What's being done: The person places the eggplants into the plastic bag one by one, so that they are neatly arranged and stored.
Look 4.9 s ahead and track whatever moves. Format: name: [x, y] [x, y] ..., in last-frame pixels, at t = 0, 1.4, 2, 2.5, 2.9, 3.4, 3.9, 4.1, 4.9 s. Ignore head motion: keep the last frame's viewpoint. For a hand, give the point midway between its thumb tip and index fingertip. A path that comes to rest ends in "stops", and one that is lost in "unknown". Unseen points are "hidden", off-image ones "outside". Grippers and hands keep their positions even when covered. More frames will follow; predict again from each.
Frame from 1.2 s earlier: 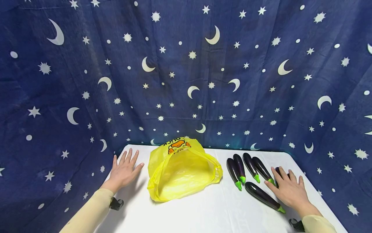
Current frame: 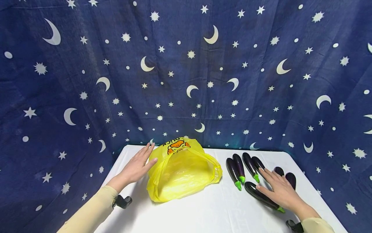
left hand: [155, 152] [167, 154] [168, 155] [169, 154] [169, 154] [170, 157] [166, 157] [166, 157] [167, 160]
right hand: [261, 179] [262, 190] stops

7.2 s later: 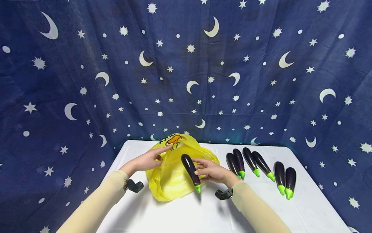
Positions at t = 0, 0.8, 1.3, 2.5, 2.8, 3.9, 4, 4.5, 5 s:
purple eggplant with green stem: [191, 172] [168, 172] [164, 174] [161, 179] stops
right hand: [194, 167] [166, 168] [162, 172] [162, 171] [165, 169] [200, 174] [208, 173] [252, 164] [285, 161]

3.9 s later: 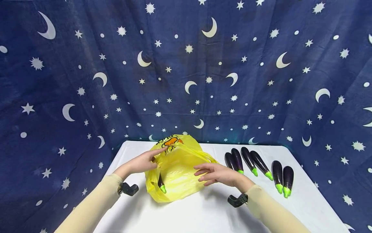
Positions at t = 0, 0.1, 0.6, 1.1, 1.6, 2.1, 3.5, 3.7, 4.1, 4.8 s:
right hand: [199, 174] [207, 172] [251, 164] [282, 159] [294, 164] [299, 173] unknown

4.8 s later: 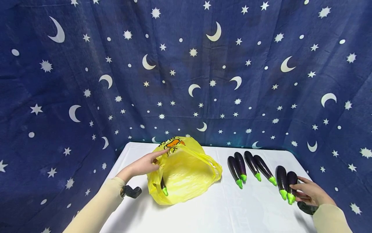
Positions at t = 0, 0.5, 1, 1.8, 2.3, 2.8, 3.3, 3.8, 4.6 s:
purple eggplant with green stem: [292, 186] [292, 187] [297, 180] [269, 157] [247, 157] [222, 164] [198, 172] [187, 175] [172, 173]
right hand: [298, 185] [298, 185] [305, 178] [276, 154] [252, 153] [226, 159] [202, 167] [190, 170] [174, 169]

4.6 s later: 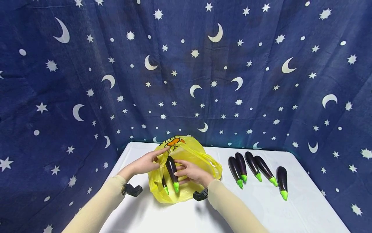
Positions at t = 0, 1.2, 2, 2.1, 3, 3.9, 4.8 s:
right hand: [175, 168] [169, 171] [168, 172] [168, 172] [174, 173] [194, 175] [236, 166]

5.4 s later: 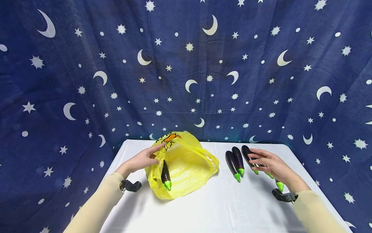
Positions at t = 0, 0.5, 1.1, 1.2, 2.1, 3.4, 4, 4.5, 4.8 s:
right hand: [254, 156] [269, 156] [279, 158] [280, 159] [286, 167] [284, 169] stops

